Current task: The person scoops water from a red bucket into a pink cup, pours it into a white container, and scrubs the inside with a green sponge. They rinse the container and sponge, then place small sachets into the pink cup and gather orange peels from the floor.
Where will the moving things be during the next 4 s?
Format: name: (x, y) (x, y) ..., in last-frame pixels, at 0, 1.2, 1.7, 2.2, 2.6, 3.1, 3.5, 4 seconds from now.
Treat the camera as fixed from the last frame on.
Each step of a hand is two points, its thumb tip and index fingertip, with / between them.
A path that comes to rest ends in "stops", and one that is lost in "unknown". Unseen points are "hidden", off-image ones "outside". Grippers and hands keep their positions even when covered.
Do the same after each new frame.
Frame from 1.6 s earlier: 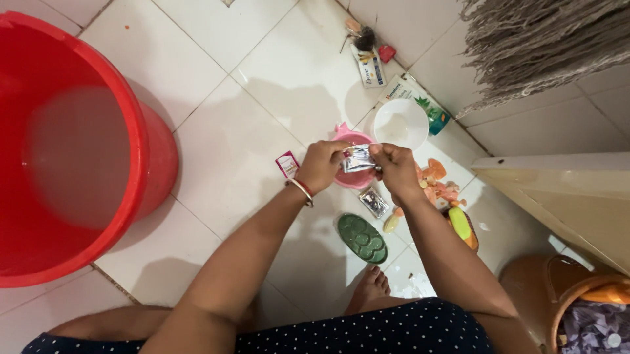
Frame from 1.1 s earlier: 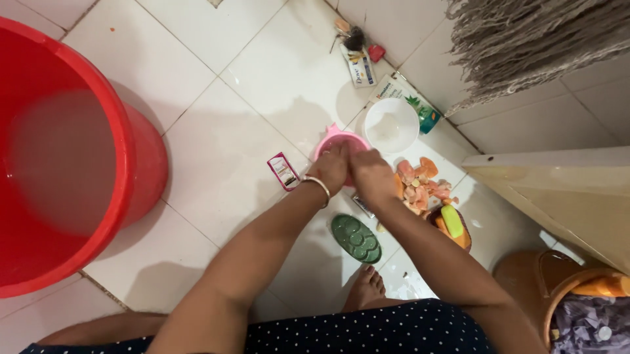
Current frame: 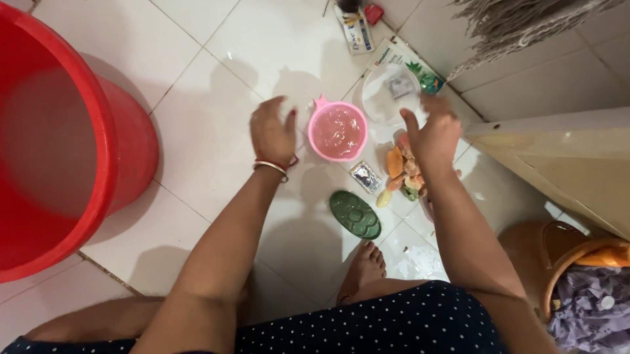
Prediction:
white plastic container: (392, 94) (392, 94) (392, 94) (392, 94) (385, 110) (387, 103) (393, 94) (393, 95)
silver foil sachet: (399, 87) (399, 87) (399, 87) (399, 87) (399, 87) (386, 88) hidden hidden
silver and gold foil sachet: (365, 177) (361, 141) (339, 131) (385, 109) hidden hidden hidden hidden
left hand: (295, 118)/(285, 105) (330, 128)/(323, 139) (327, 130)/(331, 131) (285, 118)/(291, 111) (265, 126)/(261, 118) (263, 134)/(263, 122) stops
right hand: (402, 115)/(412, 106) (366, 124)/(367, 133) (348, 146)/(342, 138) (400, 119)/(394, 111) (387, 138)/(385, 133) (379, 134)/(382, 100) (378, 137)/(376, 113) (379, 125)/(386, 118)

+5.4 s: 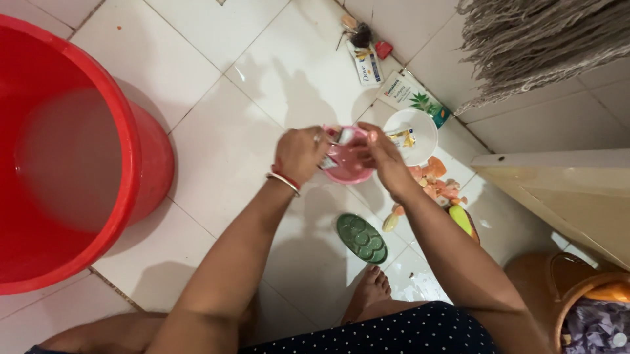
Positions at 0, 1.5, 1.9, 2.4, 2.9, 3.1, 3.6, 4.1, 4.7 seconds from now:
pink-edged sachet: (330, 157) hidden (340, 170) (351, 168) (324, 149) (330, 161) (356, 182) (343, 141) (338, 145)
pink-edged sachet: hidden hidden hidden hidden (396, 169) (389, 172) (365, 185) (376, 173) (382, 150)
left hand: (330, 132)/(324, 141) (358, 156)/(359, 149) (338, 159)/(337, 151) (349, 154)/(340, 168) (326, 140)/(329, 144) (334, 141)/(337, 139) (362, 147)/(358, 148) (330, 151)/(333, 150) (347, 161)/(345, 158)
right hand: (369, 137)/(361, 133) (365, 159)/(363, 145) (350, 175)/(348, 143) (358, 155)/(356, 167) (390, 151)/(386, 152) (383, 152)/(379, 159) (363, 158)/(354, 168) (375, 139)/(372, 152) (378, 152)/(376, 152)

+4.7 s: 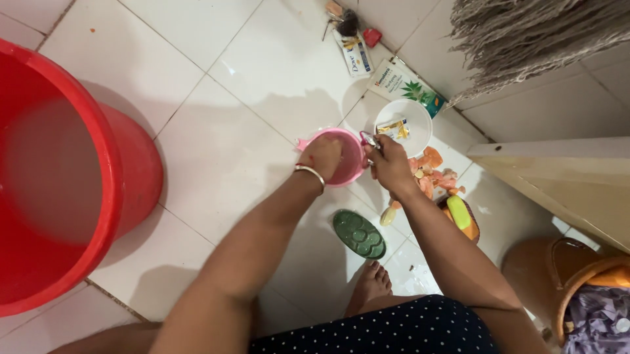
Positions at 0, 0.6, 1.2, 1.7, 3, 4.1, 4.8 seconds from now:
pink-edged sachet: (324, 140) (319, 145) (320, 136) (344, 171) (403, 126) stops
pink-edged sachet: (370, 143) (360, 153) (350, 163) (358, 179) hidden (412, 125) (412, 125)
left hand: (337, 155)/(335, 153) (295, 150)/(299, 151) (314, 149)/(310, 147) (339, 186)/(335, 160) (315, 183)/(317, 183) (309, 196)/(314, 178) (319, 188)/(327, 180)
right hand: (367, 145)/(365, 144) (325, 160)/(327, 160) (350, 163)/(347, 157) (342, 188)/(347, 154) (424, 148)/(436, 131) (399, 193)/(397, 178) (440, 199)/(438, 191)

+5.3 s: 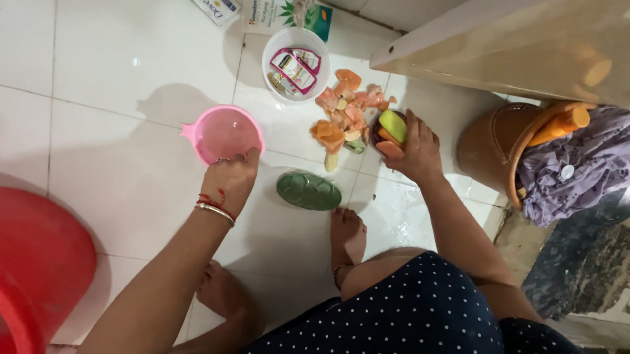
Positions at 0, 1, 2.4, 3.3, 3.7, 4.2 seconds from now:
pink plastic mug: (228, 137) (222, 138) (204, 132) stops
dark soap dish with soap bars: (392, 135) (426, 123) stops
pile of orange peel-like scraps: (345, 115) (345, 115) (346, 127) (358, 135) stops
left hand: (241, 170)/(248, 155) (235, 171)/(239, 164) (260, 157)/(257, 140) (255, 157)/(252, 147) (214, 115)/(212, 114) (265, 160)/(265, 153)
right hand: (385, 164)/(411, 110) (347, 128)/(362, 78) (331, 137)/(320, 113) (369, 132)/(364, 107) (357, 117)/(352, 111) (265, 154)/(256, 160)

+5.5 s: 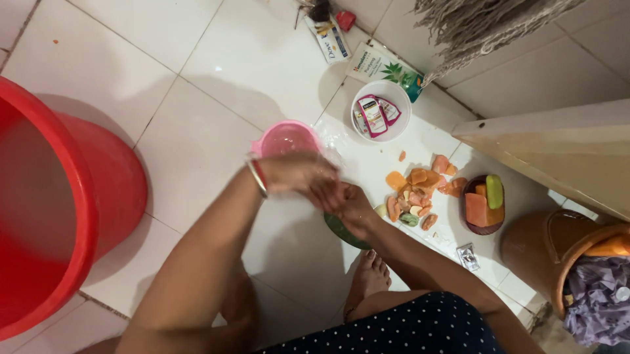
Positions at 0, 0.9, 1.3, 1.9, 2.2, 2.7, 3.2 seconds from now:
pink plastic mug: (289, 144) (289, 144) (289, 144) (289, 153) (293, 187) (249, 193) (262, 118)
green oval scrub brush: (345, 228) (345, 228) (345, 228) (350, 216) (341, 200) (313, 171) (326, 168)
left hand: (331, 170)/(332, 185) (321, 161)/(322, 175) (356, 202)/(356, 204) (287, 187)/(292, 180) (303, 217)/(299, 219) (302, 208)/(300, 209) (277, 154)/(276, 150)
right hand: (327, 201)/(325, 194) (333, 196)/(335, 196) (332, 209)/(328, 199) (351, 206)/(342, 195) (350, 178)/(325, 185) (320, 197)/(313, 160) (350, 178)/(347, 169)

